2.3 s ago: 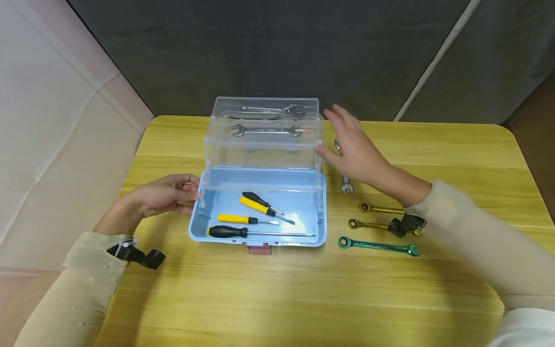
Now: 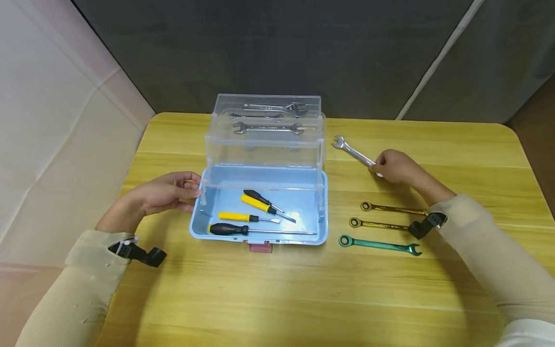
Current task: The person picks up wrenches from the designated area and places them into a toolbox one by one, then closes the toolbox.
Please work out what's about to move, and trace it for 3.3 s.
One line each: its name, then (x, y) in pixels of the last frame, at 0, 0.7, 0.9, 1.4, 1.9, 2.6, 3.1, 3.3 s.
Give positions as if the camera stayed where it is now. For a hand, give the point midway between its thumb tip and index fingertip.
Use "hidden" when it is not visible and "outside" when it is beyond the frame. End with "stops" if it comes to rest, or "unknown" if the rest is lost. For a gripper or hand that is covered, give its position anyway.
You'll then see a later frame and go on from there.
silver open-end wrench: (358, 156) (366, 148) (366, 148) (368, 148) (371, 138) (365, 125) (339, 120) (328, 119)
right hand: (360, 170) (360, 149) (359, 148) (361, 150) (364, 143) (359, 129) (336, 123) (324, 122)

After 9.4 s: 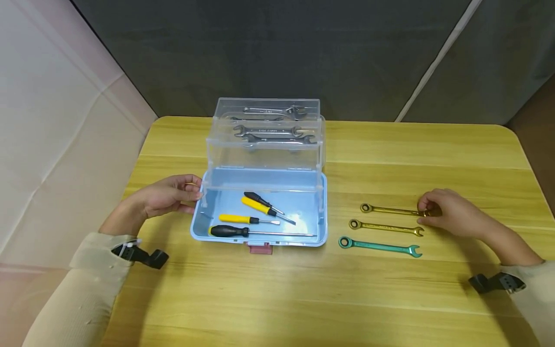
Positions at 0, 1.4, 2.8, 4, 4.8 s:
gold ratchet wrench: (396, 211) (402, 205) (371, 167) (298, 161) (275, 160)
right hand: (405, 217) (395, 205) (366, 171) (293, 164) (269, 163)

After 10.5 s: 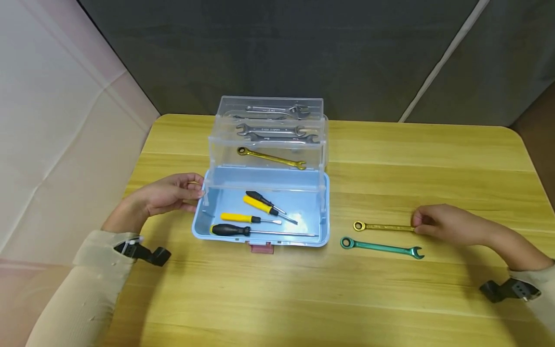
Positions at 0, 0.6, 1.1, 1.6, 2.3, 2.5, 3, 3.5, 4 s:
gold ratchet wrench: (390, 227) (397, 219) (393, 216) (394, 206) (384, 181) (370, 177) (344, 169) (310, 162) (285, 162)
right hand: (400, 227) (389, 214) (386, 214) (388, 206) (377, 183) (364, 179) (337, 171) (303, 164) (278, 163)

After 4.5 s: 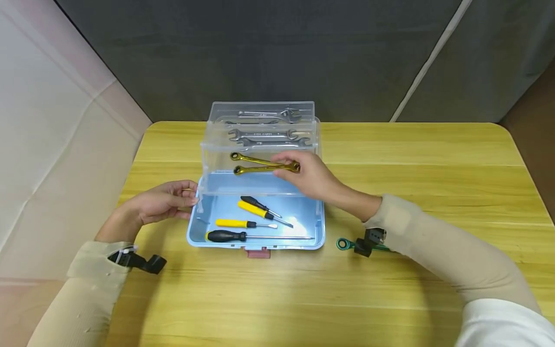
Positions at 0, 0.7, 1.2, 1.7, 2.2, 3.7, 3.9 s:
gold ratchet wrench: (267, 169) (254, 166) stops
right hand: (261, 167) (264, 172) (266, 175) (270, 175) (280, 193) (365, 227) (371, 231)

